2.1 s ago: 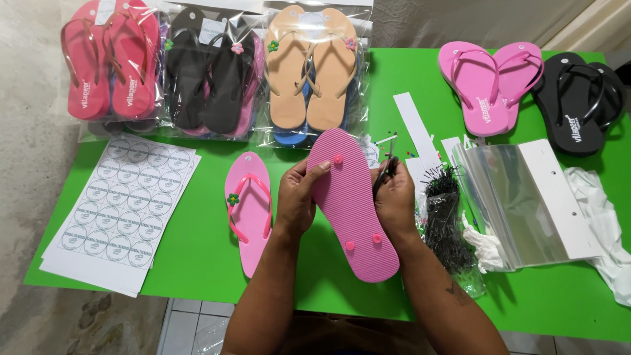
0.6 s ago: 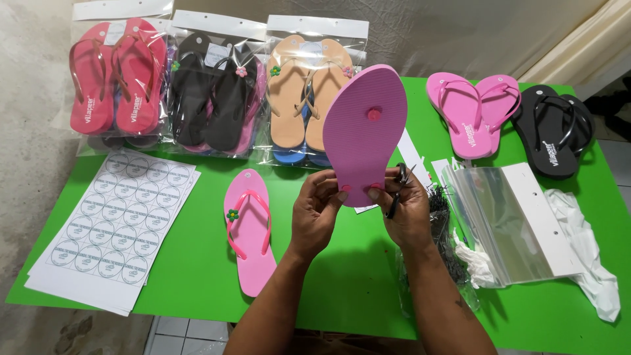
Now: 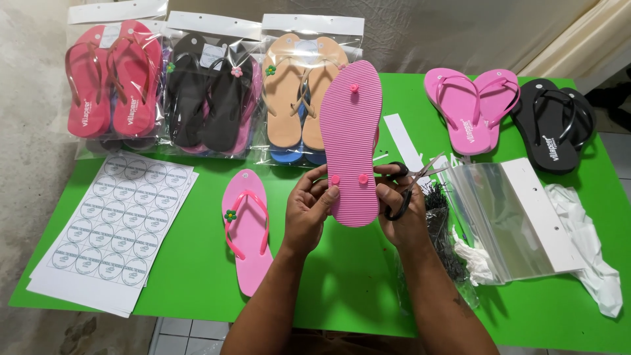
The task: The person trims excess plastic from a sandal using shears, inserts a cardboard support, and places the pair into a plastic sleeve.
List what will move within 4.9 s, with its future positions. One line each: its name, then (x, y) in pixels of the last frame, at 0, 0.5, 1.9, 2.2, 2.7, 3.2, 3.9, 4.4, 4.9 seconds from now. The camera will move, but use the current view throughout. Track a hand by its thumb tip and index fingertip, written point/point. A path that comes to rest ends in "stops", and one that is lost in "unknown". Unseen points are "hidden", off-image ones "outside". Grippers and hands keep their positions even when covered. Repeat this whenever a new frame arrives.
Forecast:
pink flip-flop with pale pink flower: (350, 144) (345, 143) (321, 162) (332, 170) (334, 170) (367, 190) (363, 170) (354, 165) (377, 190)
black-handled scissors: (408, 183) (392, 184) (421, 185) (416, 194) (401, 195) (409, 193) (423, 188) stops
left hand: (335, 189)/(330, 166) (341, 188)/(330, 167) (312, 187)/(334, 185) (319, 192)/(346, 200) (322, 191)/(348, 200) (349, 204)/(383, 217) (366, 210)/(358, 187) (359, 205)/(350, 186) (360, 208)/(365, 192)
right hand: (380, 187)/(381, 172) (363, 187)/(371, 167) (398, 190)/(442, 184) (409, 210)/(422, 206) (404, 220)/(404, 212) (405, 180)/(397, 172) (375, 192)/(381, 194) (368, 190)/(373, 199) (398, 183)/(393, 186)

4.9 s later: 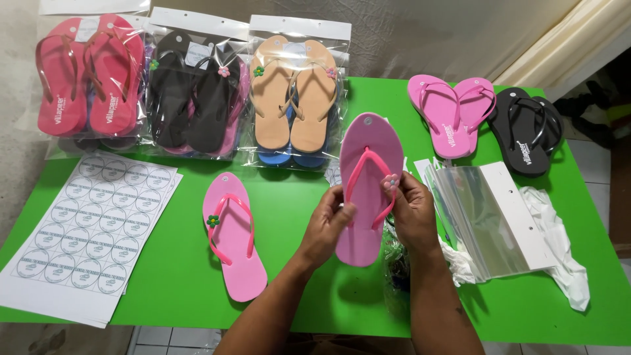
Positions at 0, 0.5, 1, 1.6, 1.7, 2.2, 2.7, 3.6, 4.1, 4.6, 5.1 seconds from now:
pink flip-flop with pale pink flower: (368, 189) (357, 226) (353, 231) (337, 248) (341, 251) (345, 233) (339, 236) (326, 214) (332, 207) (327, 198) (326, 243)
pink flip-flop with green flower: (233, 236) (233, 236) (233, 236) (233, 236) (233, 236) (233, 236) (233, 236) (233, 236) (233, 236) (247, 227) (266, 247)
left hand: (352, 207)/(356, 191) (348, 196)/(347, 189) (345, 194)/(344, 185) (346, 202)/(352, 196) (349, 206)/(353, 202) (344, 199)/(342, 182) (350, 203)/(347, 187) (317, 187)/(309, 177) (272, 213)/(239, 197) (226, 223)/(221, 227) (257, 238)/(233, 229)
right hand: (388, 182)/(384, 185) (361, 197)/(359, 195) (358, 200)/(355, 199) (372, 195)/(357, 169) (373, 191)/(360, 181) (373, 181)/(370, 172) (352, 201)/(351, 187) (335, 218)/(356, 169) (342, 217)/(346, 191) (336, 205)/(336, 195) (334, 250)/(360, 217)

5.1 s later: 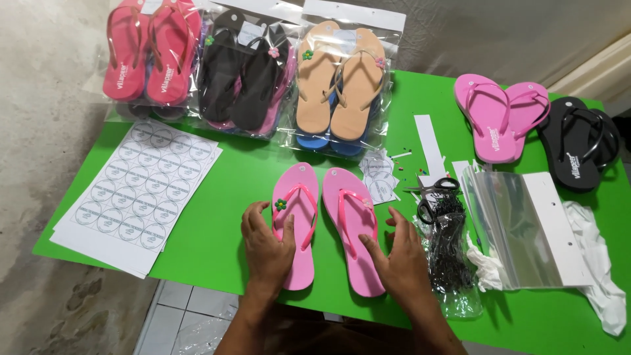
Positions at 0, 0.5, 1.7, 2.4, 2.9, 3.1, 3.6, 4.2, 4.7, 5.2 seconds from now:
pink flip-flop with pale pink flower: (354, 230) (346, 226) (351, 219) stops
pink flip-flop with green flower: (295, 226) (295, 221) (299, 223) (304, 214) (305, 220) stops
thin black twist tie: hidden hidden hidden hidden hidden hidden hidden (464, 175) (511, 138) (475, 190)
left hand: (289, 217)/(266, 205) (313, 222)/(313, 206) (282, 215)/(280, 204) (327, 245)/(315, 226) (460, 299)/(449, 259) (487, 289)/(465, 238) (477, 288)/(458, 240) (476, 287)/(456, 242) (473, 287)/(457, 242) (454, 270)/(447, 239)
right hand: (362, 237)/(391, 208) (341, 258)/(361, 224) (336, 255)/(364, 222) (337, 255)/(358, 226) (485, 198)/(482, 192) (468, 196)/(468, 188) (464, 188)/(467, 186) (468, 166)/(472, 166) (524, 132)/(528, 136) (483, 194)/(484, 201)

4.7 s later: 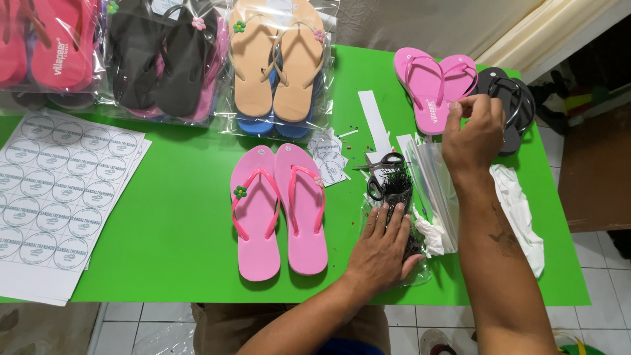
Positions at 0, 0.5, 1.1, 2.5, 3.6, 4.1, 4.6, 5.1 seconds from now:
thin black twist tie: (449, 110) (420, 164) (332, 268) (314, 192) (285, 198) (289, 200) (285, 181) (285, 183)
left hand: (424, 258)/(407, 216) (405, 245)/(397, 216) (309, 282)/(317, 279) (246, 204)/(226, 181) (283, 200)/(279, 195) (261, 197)/(258, 196) (277, 178)/(279, 175) (276, 184)/(278, 181)
right hand: (459, 104)/(463, 108) (427, 168)/(428, 174) (349, 258)/(343, 268) (313, 192)/(321, 192) (297, 198)/(298, 196) (305, 201)/(311, 199) (291, 182)/(295, 177) (292, 182)/(295, 176)

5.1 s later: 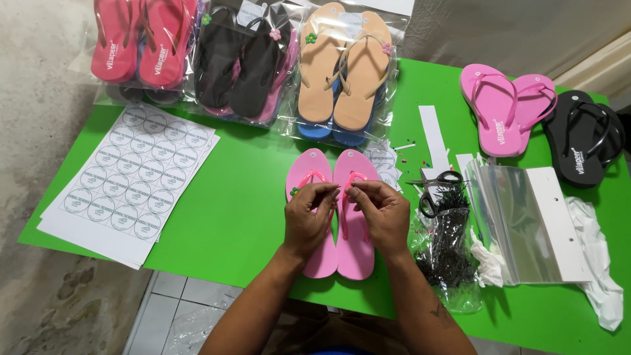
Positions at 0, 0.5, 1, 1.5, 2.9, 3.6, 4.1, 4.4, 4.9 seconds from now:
thin black twist tie: (343, 189) (343, 192) (342, 192) (342, 193) (343, 195) (341, 194) (343, 196) (348, 198) (343, 209)
left hand: (335, 189)/(337, 187) (338, 191)/(339, 190) (339, 193)/(339, 190) (338, 194)/(340, 192) (339, 196)/(340, 198) (338, 195)/(338, 196) (339, 196)/(338, 198) (346, 198)/(345, 196) (301, 223)/(291, 214)
right hand: (350, 189)/(353, 184) (346, 192)/(350, 188) (344, 193)/(348, 189) (346, 193)/(347, 192) (348, 196)/(348, 196) (345, 196)/(346, 197) (348, 197)/(348, 198) (352, 199)/(353, 197) (376, 217)/(382, 204)

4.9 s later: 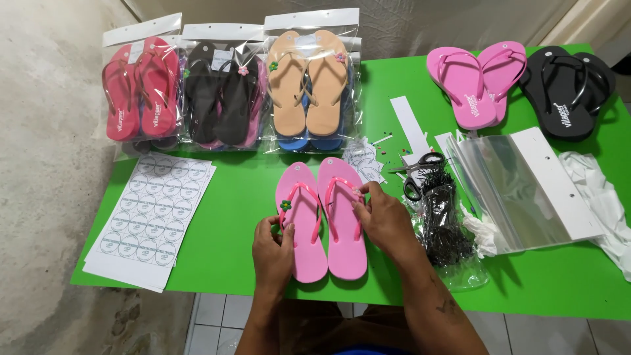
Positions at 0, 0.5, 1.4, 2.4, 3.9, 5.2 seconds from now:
pink flip-flop with pale pink flower: (343, 218) (339, 144) (339, 137) stops
pink flip-flop with green flower: (301, 222) (294, 145) (301, 142) stops
thin black twist tie: (324, 206) (316, 139) hidden hidden hidden hidden
clear plastic sleeve with white header: (523, 190) (523, 190) (515, 192) (498, 175) (317, 139) (261, 218)
left hand: (290, 226)/(281, 221) (285, 158)/(276, 155) (293, 167)/(279, 152) (422, 205)/(420, 198) (324, 224)/(302, 180) (197, 202)/(161, 193)
right hand: (356, 208)/(361, 195) (352, 146)/(357, 129) (533, 215)/(591, 210) (507, 212)/(515, 228) (427, 281)/(401, 201) (319, 212)/(325, 224)

